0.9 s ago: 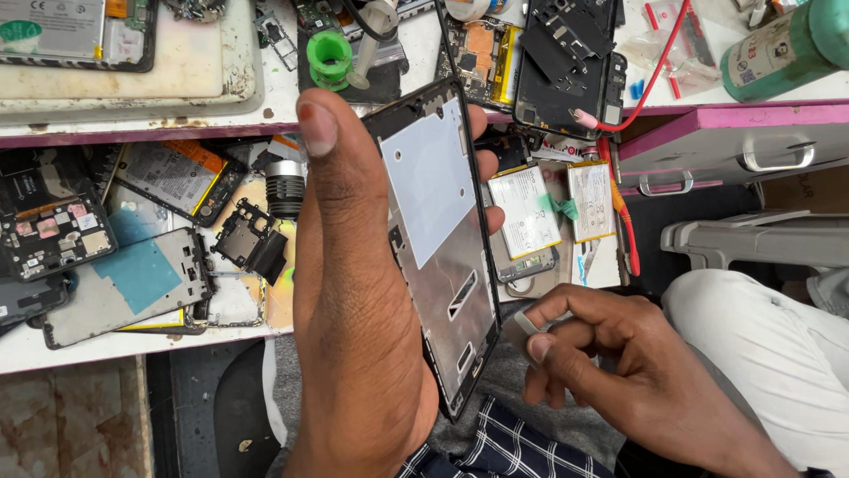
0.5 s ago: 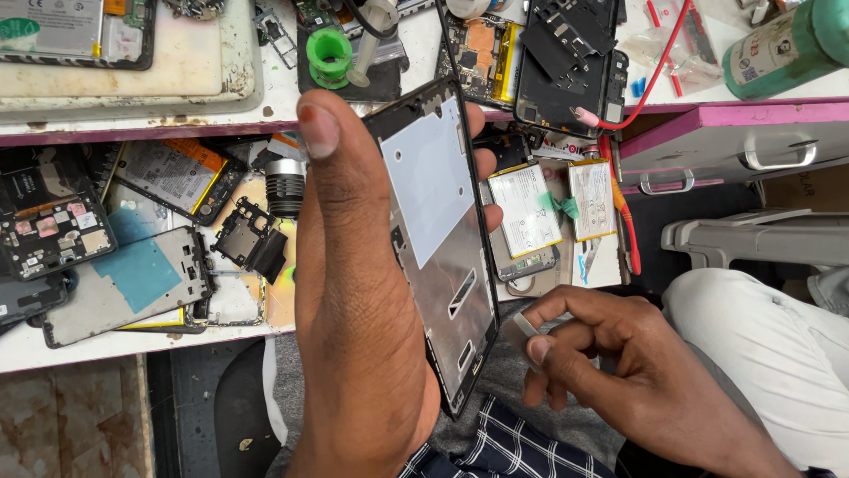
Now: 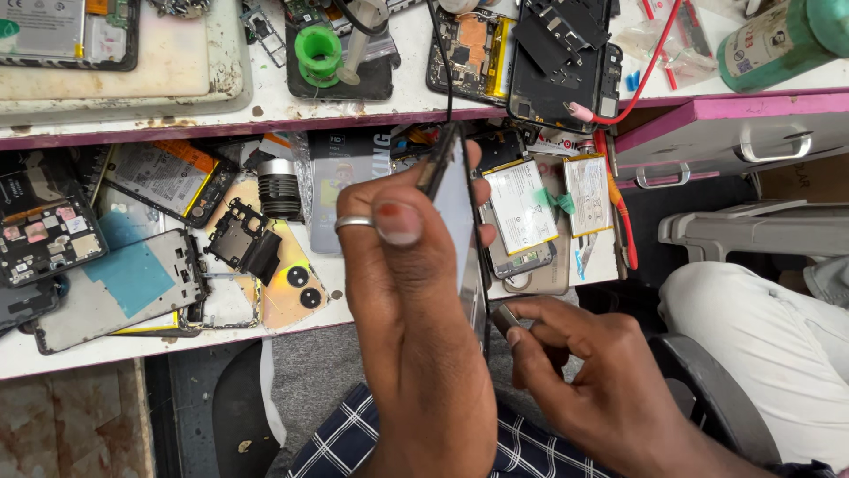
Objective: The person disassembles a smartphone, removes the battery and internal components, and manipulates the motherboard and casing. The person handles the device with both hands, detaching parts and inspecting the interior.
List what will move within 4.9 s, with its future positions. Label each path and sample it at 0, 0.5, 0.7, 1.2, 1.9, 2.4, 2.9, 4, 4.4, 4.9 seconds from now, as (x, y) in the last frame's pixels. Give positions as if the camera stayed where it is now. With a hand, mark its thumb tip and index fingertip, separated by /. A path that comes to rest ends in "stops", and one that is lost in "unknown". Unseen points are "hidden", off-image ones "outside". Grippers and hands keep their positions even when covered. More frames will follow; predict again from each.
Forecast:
black phone frame with silver plate and pale blue sheet: (462, 252) (430, 269) (415, 267) (376, 300) (363, 343) (382, 355) (404, 360) (443, 377) (462, 366) (477, 374)
small metal scraper blade: (505, 320) (486, 319) (484, 319) (520, 323) (567, 327) (534, 342) (536, 324) (530, 315) (497, 358) (486, 392)
left hand: (375, 191)/(451, 197) (304, 197)/(403, 214) (277, 198)/(379, 200) (192, 237)/(337, 179) (189, 273)/(326, 223) (269, 299)/(337, 276) (255, 334)/(304, 320) (364, 343)/(405, 322) (417, 378)/(449, 358) (466, 379)/(484, 355)
right hand: (516, 341)/(501, 307) (502, 336)/(497, 303) (499, 336)/(490, 303) (585, 266)/(562, 266) (596, 318)/(565, 305) (555, 335)/(543, 311) (563, 315)/(553, 306) (555, 307)/(540, 297) (525, 344)/(511, 329) (570, 375)/(520, 365)

